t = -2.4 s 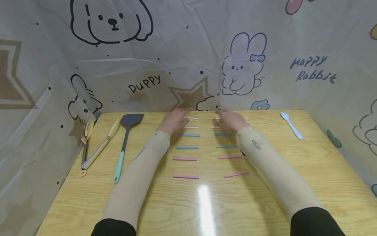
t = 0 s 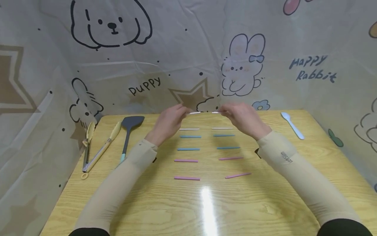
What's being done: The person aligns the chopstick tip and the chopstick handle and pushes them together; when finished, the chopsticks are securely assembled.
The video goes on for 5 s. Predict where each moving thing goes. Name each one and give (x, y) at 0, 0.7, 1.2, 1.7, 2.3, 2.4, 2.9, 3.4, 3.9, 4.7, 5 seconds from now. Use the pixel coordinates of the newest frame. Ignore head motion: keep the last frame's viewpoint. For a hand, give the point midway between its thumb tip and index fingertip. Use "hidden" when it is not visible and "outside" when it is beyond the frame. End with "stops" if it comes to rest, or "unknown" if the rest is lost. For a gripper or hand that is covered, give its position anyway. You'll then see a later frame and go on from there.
white chopstick handle: (192, 113) (196, 123) (197, 124) (195, 126) (196, 127) (196, 127) (197, 127) (196, 128) (196, 129) hidden hidden
white chopstick tip: (219, 113) (216, 122) (212, 123) (211, 125) (212, 126) (212, 126) (211, 126) (210, 126) (208, 129) hidden hidden
left hand: (188, 114) (191, 124) (191, 125) (190, 127) (191, 128) (192, 128) (193, 128) (192, 129) (189, 130) (197, 138) (192, 141)
right hand: (219, 114) (218, 124) (215, 125) (214, 126) (215, 128) (215, 128) (215, 126) (215, 125) (215, 127) (206, 132) (200, 133)

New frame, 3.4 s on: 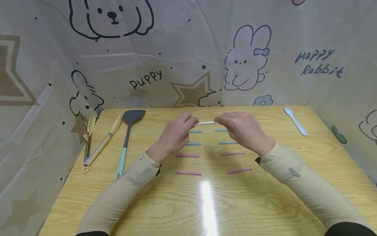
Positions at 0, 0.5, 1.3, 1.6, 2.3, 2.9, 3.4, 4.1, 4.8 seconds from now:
white chopstick handle: (199, 123) (199, 124) hidden hidden (155, 158) (147, 166) (145, 165) (144, 164) (144, 171)
white chopstick tip: (213, 122) (210, 124) hidden hidden (165, 133) (155, 142) (151, 141) (148, 142) hidden
left hand: (194, 124) (191, 126) (199, 134) (194, 137) (161, 142) (153, 149) (149, 148) (148, 150) (159, 139)
right hand: (218, 121) (218, 123) (208, 128) (202, 128) (215, 119) (224, 120) stops

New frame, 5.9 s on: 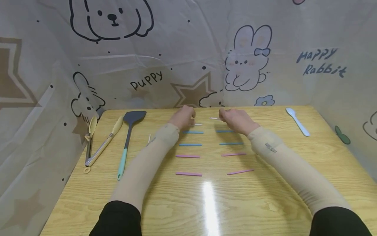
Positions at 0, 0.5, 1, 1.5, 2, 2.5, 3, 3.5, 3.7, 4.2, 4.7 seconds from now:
white chopstick tip: (217, 119) (217, 117) (220, 118) (219, 119) (214, 124) (211, 126) stops
left hand: (194, 122) (191, 122) (187, 119) (187, 124) (186, 127) stops
right hand: (220, 119) (220, 118) (224, 118) (223, 120) (219, 125) (215, 126) (215, 127) (215, 126) stops

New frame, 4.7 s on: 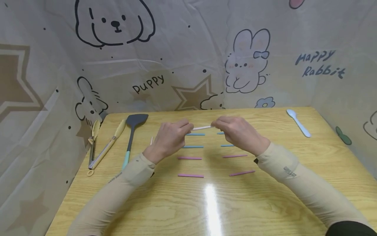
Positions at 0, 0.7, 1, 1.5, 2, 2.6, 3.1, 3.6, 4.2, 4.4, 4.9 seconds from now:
white chopstick handle: (196, 128) (193, 132) (192, 133) (191, 134) (159, 155) (159, 161) (158, 162) (157, 161) (156, 162) stops
white chopstick tip: (209, 127) (206, 130) (203, 130) (198, 130) (173, 128) (164, 136) (162, 139) (161, 139) stops
left hand: (189, 130) (188, 133) (194, 137) (187, 138) (170, 138) (163, 146) (161, 147) (160, 146) (160, 147) stops
right hand: (218, 125) (215, 128) (207, 131) (203, 128) (213, 125) (223, 127) (224, 130) stops

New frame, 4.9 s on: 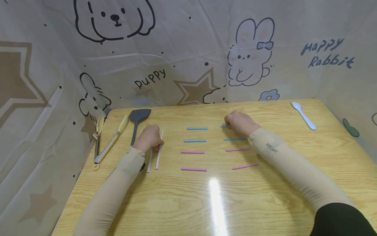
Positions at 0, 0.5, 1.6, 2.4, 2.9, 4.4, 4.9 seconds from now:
blue chopstick handle: (197, 128) (197, 128) (197, 128) (202, 131) (200, 128) (201, 122) (201, 122)
blue chopstick tip: (225, 127) (226, 124) (219, 119) (221, 120) (222, 120) (216, 119) (215, 120)
left hand: (162, 144) (169, 135) (196, 125) (196, 124) (194, 127) (198, 122) (198, 122)
right hand: (227, 126) (228, 123) (218, 119) (220, 121) (221, 120) (217, 121) (216, 121)

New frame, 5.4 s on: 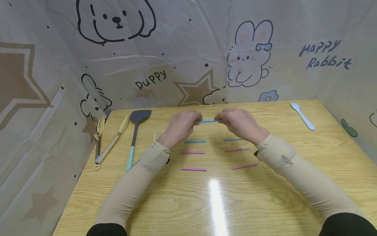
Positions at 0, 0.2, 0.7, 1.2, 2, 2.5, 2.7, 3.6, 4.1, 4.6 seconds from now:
blue chopstick handle: (203, 121) (203, 122) (204, 121) (204, 121) (205, 127) (188, 139) (182, 144) (170, 156) (167, 159) (166, 160)
blue chopstick tip: (215, 121) (215, 121) (214, 120) (212, 120) (209, 124) (204, 123) (201, 123) (174, 133) (171, 138) (169, 138)
left hand: (199, 122) (199, 123) (199, 122) (198, 122) (205, 127) (200, 129) (196, 130) (171, 142) (169, 143) (169, 145)
right hand: (216, 122) (216, 122) (216, 121) (216, 120) (211, 123) (206, 123) (205, 120) (219, 127) (226, 131) (228, 138)

